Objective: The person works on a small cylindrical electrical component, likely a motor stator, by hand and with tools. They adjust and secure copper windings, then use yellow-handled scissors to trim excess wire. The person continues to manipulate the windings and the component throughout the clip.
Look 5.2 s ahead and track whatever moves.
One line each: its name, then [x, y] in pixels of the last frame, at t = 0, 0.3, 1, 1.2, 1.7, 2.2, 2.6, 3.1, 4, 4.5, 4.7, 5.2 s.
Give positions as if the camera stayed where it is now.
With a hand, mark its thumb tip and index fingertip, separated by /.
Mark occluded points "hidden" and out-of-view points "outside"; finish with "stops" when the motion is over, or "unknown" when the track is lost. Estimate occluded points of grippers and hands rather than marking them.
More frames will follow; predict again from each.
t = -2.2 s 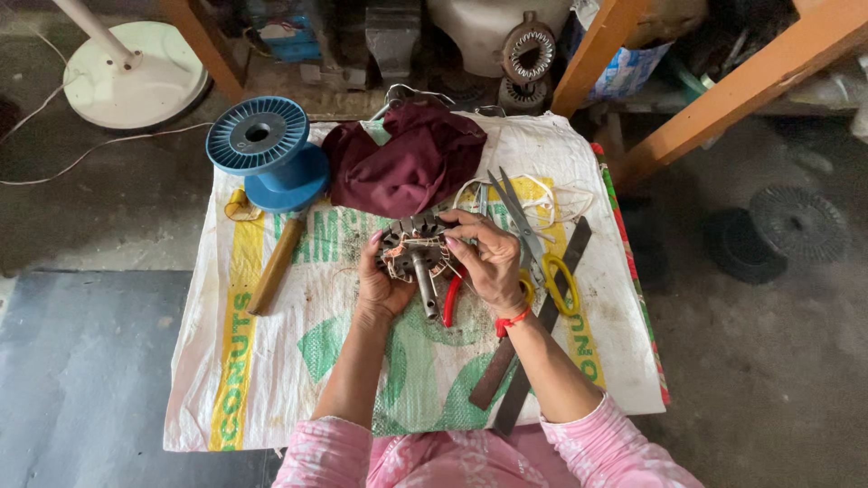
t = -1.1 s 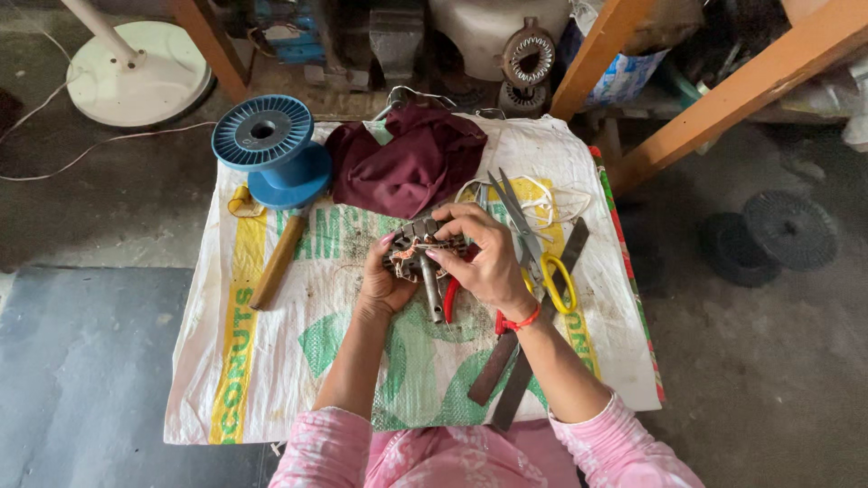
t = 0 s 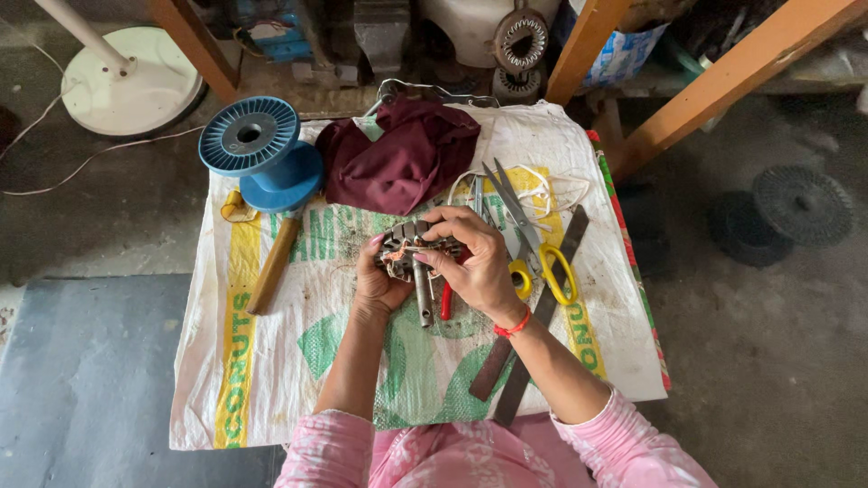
left hand: [377, 238]/[408, 229] [379, 236]/[409, 229] [367, 224]/[408, 213] [361, 223]/[412, 213] [379, 236]/[402, 201] [388, 236]/[407, 200] [389, 237]/[411, 201] [393, 236]/[414, 205] [391, 231]/[410, 217] [389, 238]/[410, 218] [388, 232]/[408, 219] [394, 240]/[416, 210]
right hand: [420, 255]/[429, 240] [421, 254]/[425, 243] [437, 243]/[443, 198] [416, 243]/[428, 191] [411, 253]/[421, 212] [456, 227]/[451, 204] [418, 256]/[414, 236] [415, 251]/[417, 241] [407, 245]/[415, 238] [438, 233]/[437, 210] [431, 246]/[427, 222] [431, 232]/[430, 203]

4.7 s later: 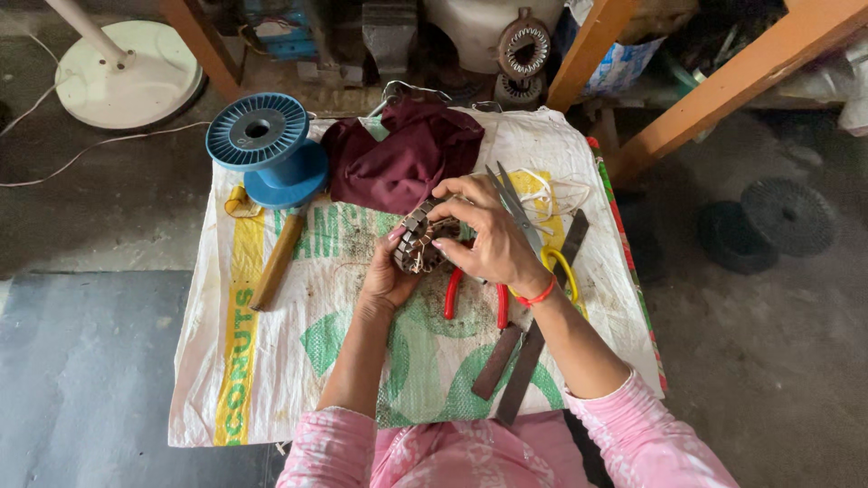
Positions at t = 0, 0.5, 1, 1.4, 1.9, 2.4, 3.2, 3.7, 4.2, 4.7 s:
motor stator with copper windings and metal shaft: [425, 237] [426, 238] [427, 242] [428, 244] [429, 247] [428, 245] [423, 246] [423, 243] [425, 235] [440, 226]
left hand: [395, 231]/[414, 218] [402, 238]/[422, 210] [409, 244]/[430, 215] [416, 252]/[427, 211] [420, 258]/[429, 208] [418, 254]/[429, 209] [415, 252]/[426, 215] [409, 243]/[424, 213] [403, 243]/[414, 214] [389, 229]/[447, 204]
right hand: [440, 244]/[437, 220] [440, 230]/[441, 201] [449, 226]/[438, 206] [447, 233]/[435, 207] [447, 226]/[436, 208] [448, 234]/[444, 226] [443, 234]/[438, 229] [443, 227]/[433, 221] [516, 229]/[511, 213] [487, 279]/[514, 247]

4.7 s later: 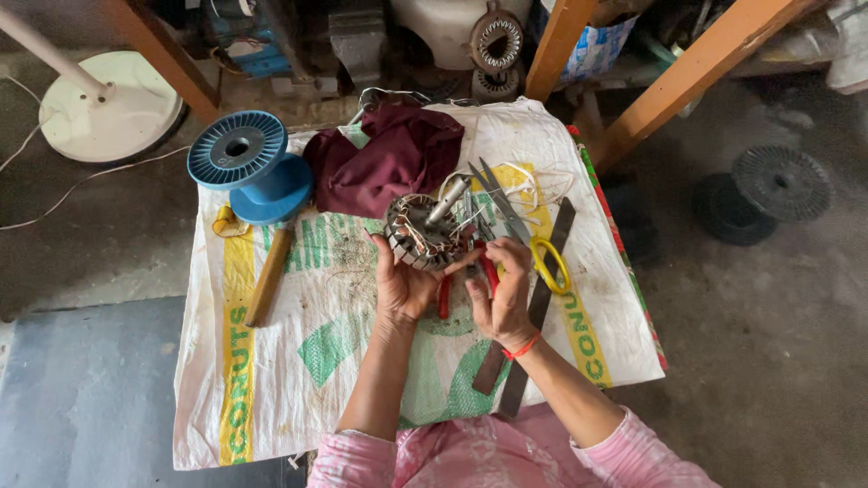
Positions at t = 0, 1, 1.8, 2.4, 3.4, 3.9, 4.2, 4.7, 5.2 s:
left hand: [372, 238]/[430, 208] [393, 255]/[414, 228] [398, 248]/[422, 234] [401, 247]/[427, 225] [406, 253]/[416, 231] [405, 255]/[417, 226] [398, 245]/[417, 232] [376, 240]/[406, 228] [367, 241]/[407, 226]
right hand: [472, 280]/[497, 245] [460, 246]/[474, 230] [452, 248]/[467, 232] [466, 229]/[467, 215] [431, 252]/[456, 239] [432, 247]/[451, 234] [433, 255]/[453, 228] [432, 261]/[445, 239] [423, 261]/[427, 236]

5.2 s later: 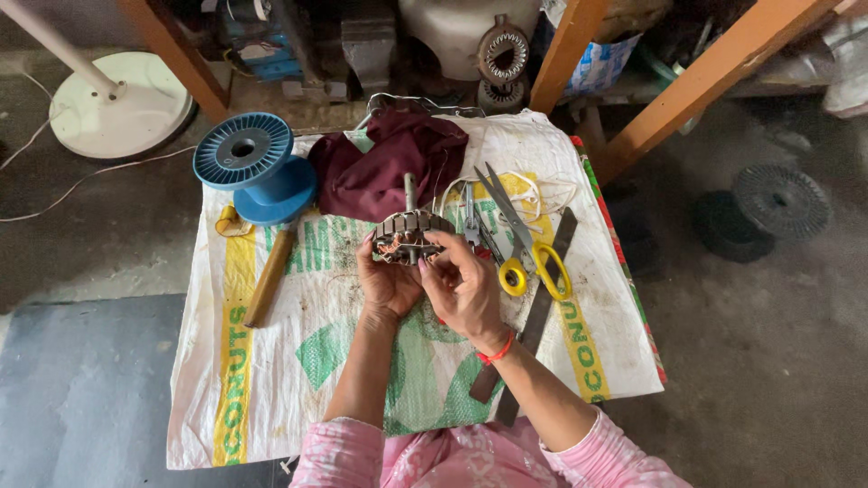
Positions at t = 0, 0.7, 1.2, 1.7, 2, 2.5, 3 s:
right hand: [423, 262]/[428, 237] [420, 249]/[416, 236] [448, 251]/[449, 242] [440, 253]/[439, 239] [441, 256]/[440, 241] [434, 253]/[437, 247] [436, 254]/[445, 238]

